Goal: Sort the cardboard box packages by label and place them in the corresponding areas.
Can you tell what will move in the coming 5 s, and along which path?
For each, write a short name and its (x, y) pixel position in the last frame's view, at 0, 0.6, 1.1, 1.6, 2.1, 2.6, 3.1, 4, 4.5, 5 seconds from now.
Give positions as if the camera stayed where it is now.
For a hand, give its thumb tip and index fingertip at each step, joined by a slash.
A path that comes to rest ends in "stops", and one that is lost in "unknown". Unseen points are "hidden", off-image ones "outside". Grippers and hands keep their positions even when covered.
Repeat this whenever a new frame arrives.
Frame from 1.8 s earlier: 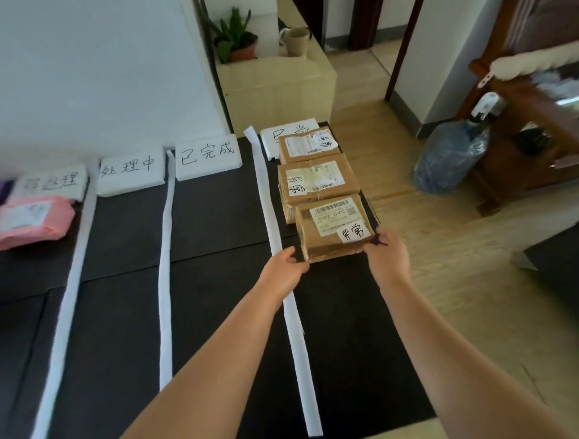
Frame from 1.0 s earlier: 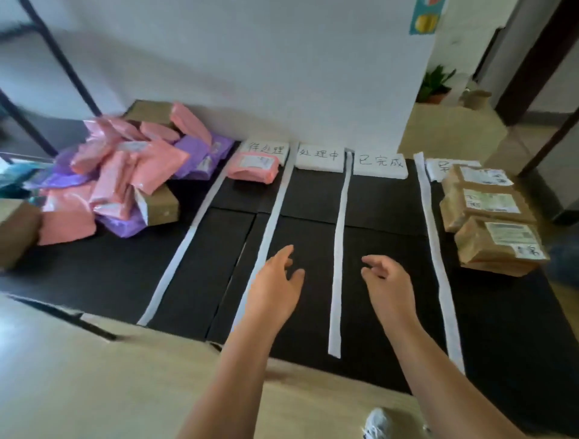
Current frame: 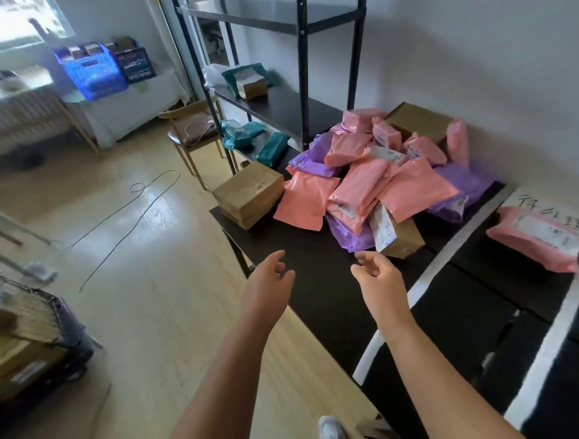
large cardboard box with white label: (248, 194) (248, 194) (257, 198) (262, 204) (305, 240) (308, 252) (309, 245) (321, 255) (332, 261) (342, 282)
left hand: (289, 267)/(278, 246) (230, 200)/(227, 190) (222, 186)/(223, 179) (226, 192)/(228, 184) (266, 229)/(269, 219) (270, 232)/(272, 243) (281, 221)/(280, 222) (292, 227)/(294, 235) (299, 248)/(307, 236) (306, 262)/(312, 253)
right hand: (352, 264)/(352, 254) (266, 206)/(271, 197) (239, 198)/(260, 201) (249, 208)/(261, 205) (295, 244)/(306, 245) (298, 252)/(315, 252) (291, 255)/(310, 254) (310, 256)/(330, 250) (329, 263)/(345, 258) (337, 290)/(353, 283)

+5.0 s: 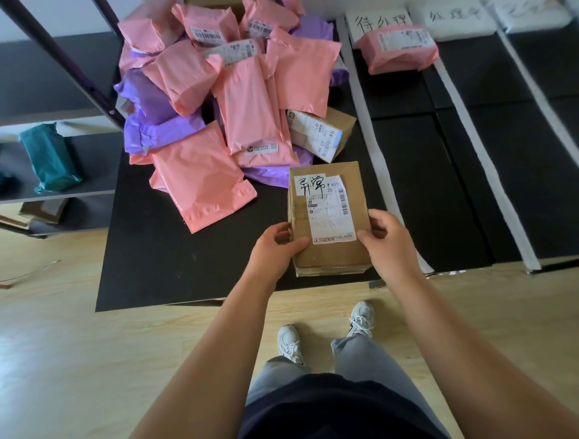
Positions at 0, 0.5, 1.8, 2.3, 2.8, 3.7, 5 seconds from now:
large cardboard box with white label: (329, 218) (331, 213) (201, 111) (233, 122) (285, 165) outside outside
left hand: (306, 238)/(291, 223) (302, 242)/(289, 221) (191, 175)/(175, 126) (155, 128)/(181, 115) (221, 145)/(240, 152) outside outside
right hand: (360, 230)/(363, 209) (354, 227)/(360, 215) (322, 161)/(329, 102) (337, 126)/(343, 111) (356, 149)/(351, 141) outside outside

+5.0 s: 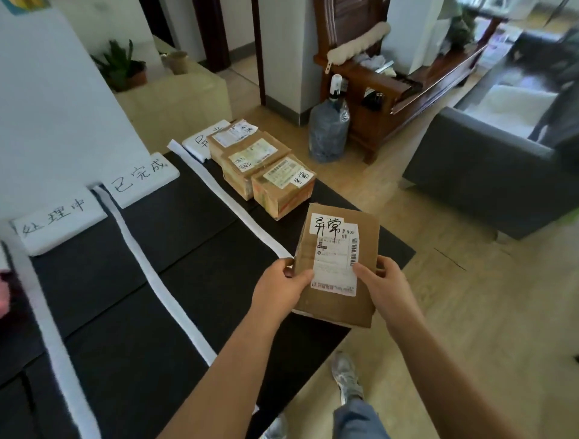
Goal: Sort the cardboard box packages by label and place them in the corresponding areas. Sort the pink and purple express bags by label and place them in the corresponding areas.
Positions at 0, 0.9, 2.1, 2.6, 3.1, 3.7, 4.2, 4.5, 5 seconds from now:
large cardboard box with white label: (336, 263) (349, 218) (337, 199) (337, 236) hidden hidden hidden hidden hidden
left hand: (313, 267)/(295, 256) (327, 243)/(308, 253) (298, 246)/(266, 241) (192, 393)/(145, 393) outside outside outside outside outside
right hand: (355, 262)/(366, 256) (365, 197)/(370, 186) (337, 203)/(339, 178) (239, 339)/(230, 297) outside outside outside outside outside

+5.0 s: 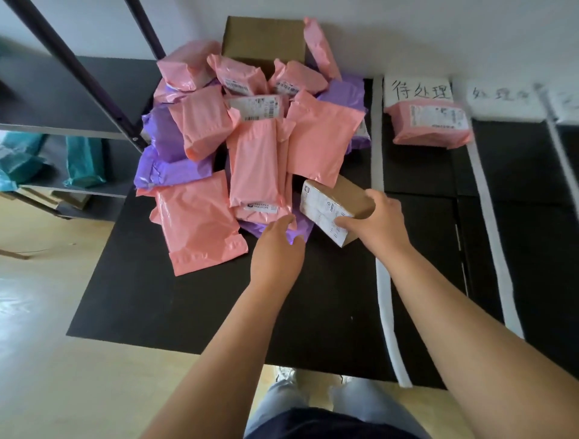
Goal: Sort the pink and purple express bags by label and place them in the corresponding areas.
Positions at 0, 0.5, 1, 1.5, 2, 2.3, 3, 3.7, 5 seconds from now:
small cardboard box with white label: (336, 209) (328, 273) (312, 269) (317, 272) (317, 273) (317, 273) (321, 266) (314, 260) (548, 324)
left hand: (296, 236)/(294, 216) (315, 261)/(304, 232) (293, 269)/(282, 267) (307, 274)/(301, 264) (304, 275)/(311, 267) (304, 274)/(311, 266) (295, 247)/(302, 256) (285, 239)/(293, 256) outside/(519, 286)
right hand: (335, 220)/(362, 192) (335, 268)/(349, 245) (324, 274)/(350, 252) (320, 276)/(326, 259) (324, 278)/(324, 259) (324, 278)/(324, 258) (344, 252)/(329, 260) (336, 260)/(323, 268) outside

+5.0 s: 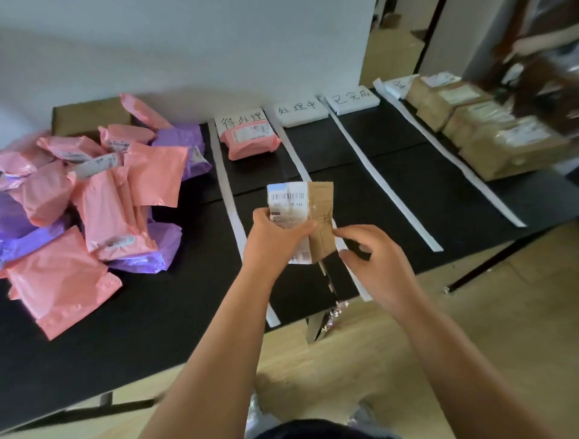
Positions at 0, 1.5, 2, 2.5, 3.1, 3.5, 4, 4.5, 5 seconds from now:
small cardboard box with white label: (301, 222) (418, 125) (377, 105) (369, 104) stops
left hand: (313, 221)/(276, 207) (421, 123)/(414, 108) (382, 106)/(380, 99) (376, 98)/(374, 92) (381, 105)/(360, 93) (353, 133)/(330, 116) (217, 233)/(187, 215) (94, 260)/(83, 246) (87, 242)/(81, 231)
right hand: (339, 252)/(331, 228) (440, 131)/(452, 93) (394, 97)/(393, 89) (383, 101)/(384, 89) (397, 92)/(398, 75) (375, 116)/(371, 93) (255, 197)/(240, 170) (147, 221)/(137, 203) (127, 220)/(127, 213)

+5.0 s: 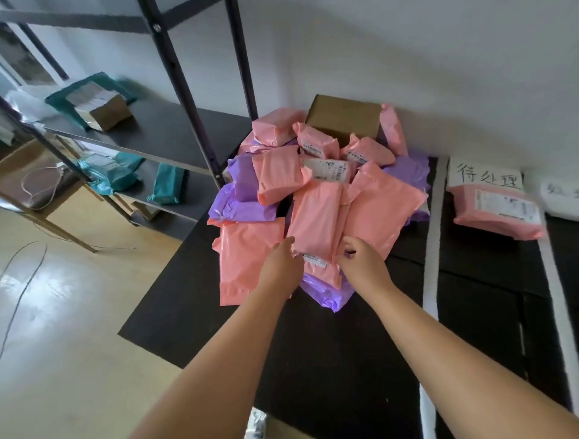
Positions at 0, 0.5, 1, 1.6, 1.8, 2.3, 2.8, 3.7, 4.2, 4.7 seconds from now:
pink express bag with white label: (315, 219) (326, 219) (326, 206) (299, 160) (298, 152) (285, 152) (267, 119) (292, 132) (298, 156) (281, 133)
left hand: (296, 255)/(293, 235) (290, 242)/(298, 229) (285, 179)/(287, 173) (225, 104)/(233, 111) (226, 121)/(228, 120) (170, 57)/(189, 78) (113, 30)/(144, 43) (175, 90)/(178, 104) (188, 123)/(201, 135) (174, 93)/(183, 85)
right hand: (338, 251)/(338, 240) (327, 248)/(330, 238) (322, 210)/(339, 190) (297, 141)/(295, 146) (294, 113)/(286, 110) (283, 96)/(280, 103) (199, 95)/(232, 105) (252, 111)/(301, 69) (280, 141)/(295, 111) (273, 168)/(281, 120)

